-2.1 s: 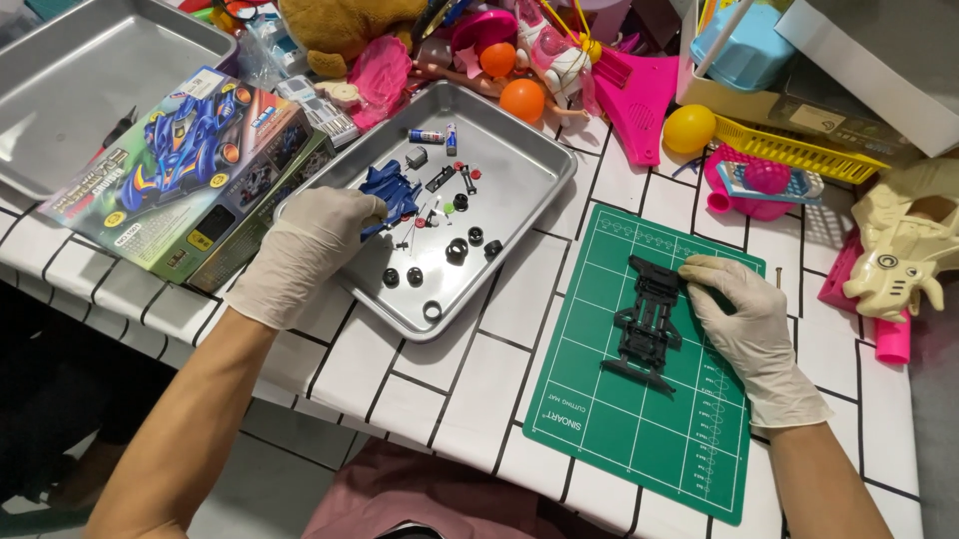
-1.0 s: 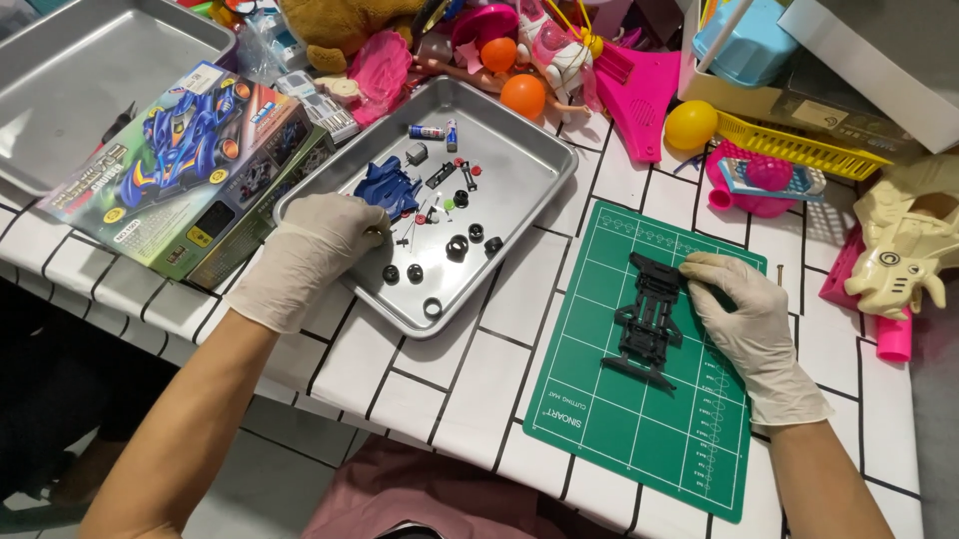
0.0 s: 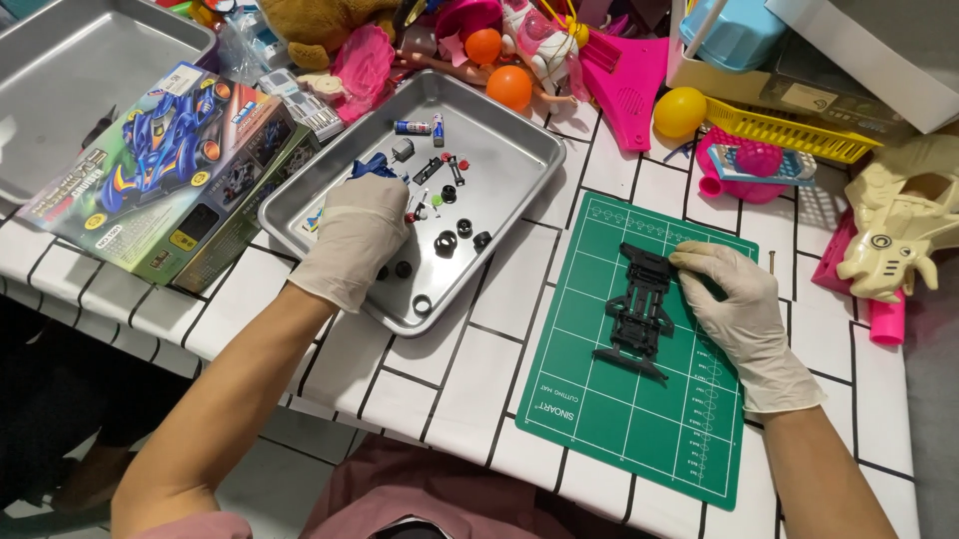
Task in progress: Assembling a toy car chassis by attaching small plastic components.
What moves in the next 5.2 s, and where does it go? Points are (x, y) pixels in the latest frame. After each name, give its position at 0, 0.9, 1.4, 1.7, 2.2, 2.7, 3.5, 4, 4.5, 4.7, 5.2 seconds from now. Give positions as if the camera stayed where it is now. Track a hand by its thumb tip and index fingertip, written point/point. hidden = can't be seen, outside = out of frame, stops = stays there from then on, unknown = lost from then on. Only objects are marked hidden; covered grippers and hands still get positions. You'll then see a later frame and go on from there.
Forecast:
small black wheel hub: (465, 228) (465, 228) (465, 228) (465, 228) (465, 228) (465, 228) (463, 229) (618, 258) (628, 253) (627, 253) (635, 268)
left hand: (378, 219)/(384, 221) (401, 221)/(395, 215) (502, 238)/(518, 217) (619, 269)/(627, 259) (689, 304)/(698, 285) (497, 203)/(523, 180) (458, 235)/(462, 221) (624, 266)/(640, 232) (640, 270)/(638, 230) (635, 262)/(638, 231) (641, 278)/(649, 246)
right hand: (678, 272)/(673, 259) (680, 268)/(670, 260) (696, 262)/(693, 246) (670, 287)/(676, 271) (662, 301)/(680, 281) (726, 259)/(716, 248) (704, 260)/(695, 251) (710, 259)/(697, 252) (673, 279)/(660, 272) (664, 277)/(649, 267) (660, 286)/(650, 273)

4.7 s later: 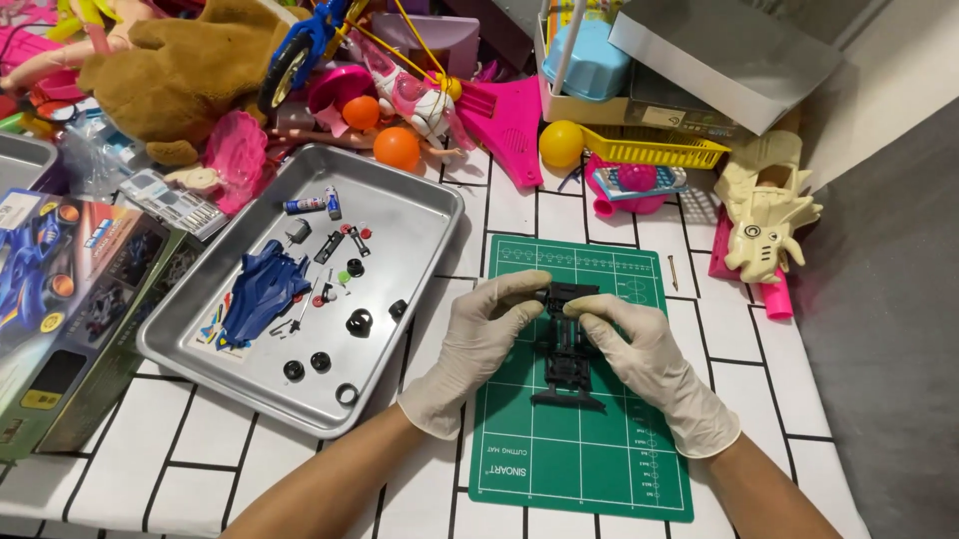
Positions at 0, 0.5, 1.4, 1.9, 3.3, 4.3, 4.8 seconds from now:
small black wheel hub: (541, 295) (551, 308) (556, 316) (558, 318) (561, 325) stops
left hand: (550, 303)/(546, 273) (558, 317)/(559, 286) (564, 325)/(568, 295) (562, 324)/(567, 296) (562, 333)/(565, 307) stops
right hand: (579, 311)/(564, 304) (577, 321)/(566, 310) (579, 326)/(571, 321) (580, 326)/(569, 321) (577, 334)/(563, 329) stops

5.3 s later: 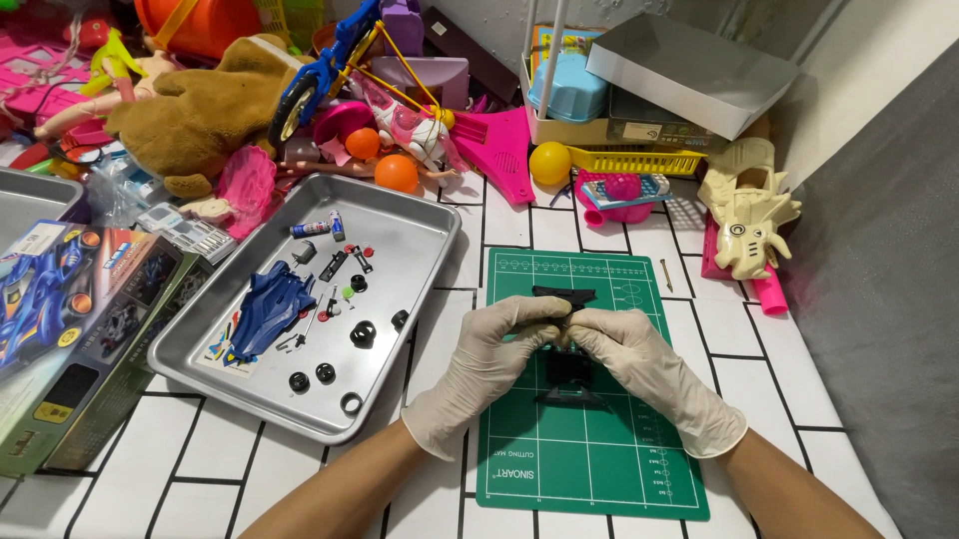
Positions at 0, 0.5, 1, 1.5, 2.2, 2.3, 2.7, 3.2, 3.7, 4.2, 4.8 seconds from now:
right hand: (567, 320)/(550, 336) (575, 327)/(558, 331) (570, 323)/(551, 336) (574, 322)/(562, 319) (572, 324)/(554, 338) (570, 330)/(557, 336) stops

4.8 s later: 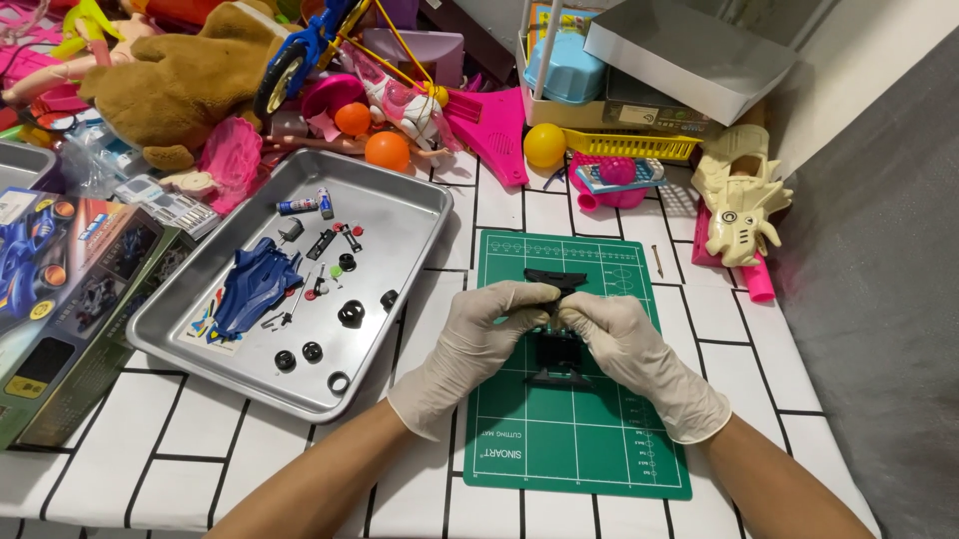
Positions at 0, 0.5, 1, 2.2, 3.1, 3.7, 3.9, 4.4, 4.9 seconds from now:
small black wheel hub: (551, 307) (551, 306) (555, 308) (568, 297) (569, 292) (559, 304) stops
black rubber tire: (390, 299) (390, 299) (390, 299) (390, 299) (549, 290) (554, 303) stops
left hand: (553, 310)/(556, 286) (553, 308)/(553, 292) (557, 311)/(563, 290) (374, 291)/(381, 279) (547, 298)/(549, 267) (557, 308)/(556, 277) stops
right hand: (567, 309)/(554, 321) (562, 311)/(554, 317) (564, 311)/(553, 317) (580, 299)/(575, 293) (574, 298)/(571, 294) (566, 309)/(561, 304) stops

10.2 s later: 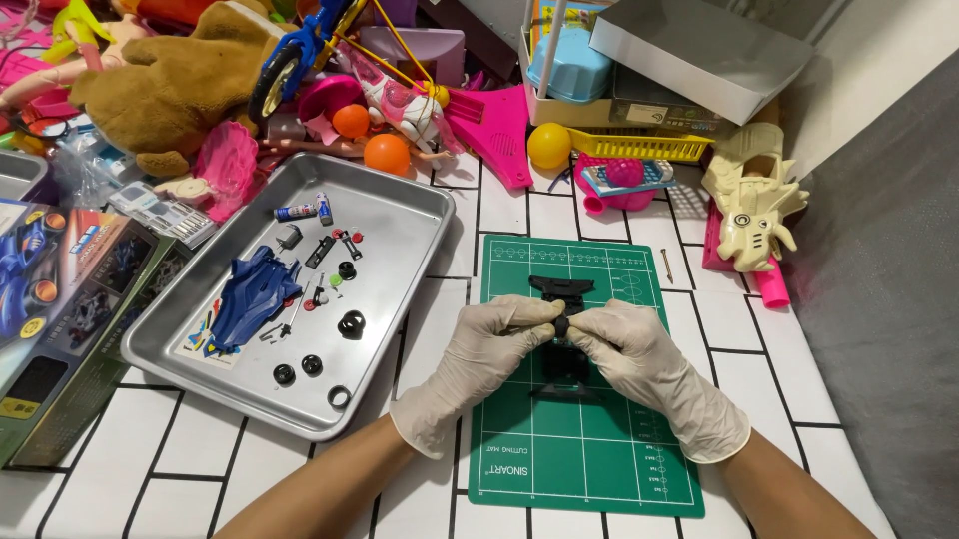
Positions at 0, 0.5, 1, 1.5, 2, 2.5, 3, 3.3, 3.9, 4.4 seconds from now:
thin metal axle: hidden hidden hidden hidden hidden hidden hidden hidden (559, 316) (589, 307)
small black wheel hub: (563, 323) (562, 324) (566, 318) (560, 314) (559, 325) (560, 317) (561, 321) (563, 317) (550, 307) (553, 306)
black rubber tire: (560, 323) (560, 325) (564, 318) (558, 314) (557, 325) (559, 317) (560, 321) (562, 317) (548, 307) (551, 306)
left hand: (560, 327)/(558, 306) (561, 331)/(559, 309) (566, 326)/(571, 290) (557, 320)/(558, 291) (565, 334)/(560, 309) (558, 321)/(557, 296) (558, 327)/(559, 300) (558, 323)/(558, 298) (553, 318)/(549, 287) (553, 309)/(556, 288)
right hand: (568, 324)/(563, 335) (566, 326)/(562, 334) (570, 318)/(566, 344) (569, 321)/(563, 319) (566, 331)/(558, 342) (568, 326)/(559, 326) (567, 326)/(562, 328) (569, 321)/(563, 324) (571, 313)/(562, 315) (576, 314)/(577, 287)

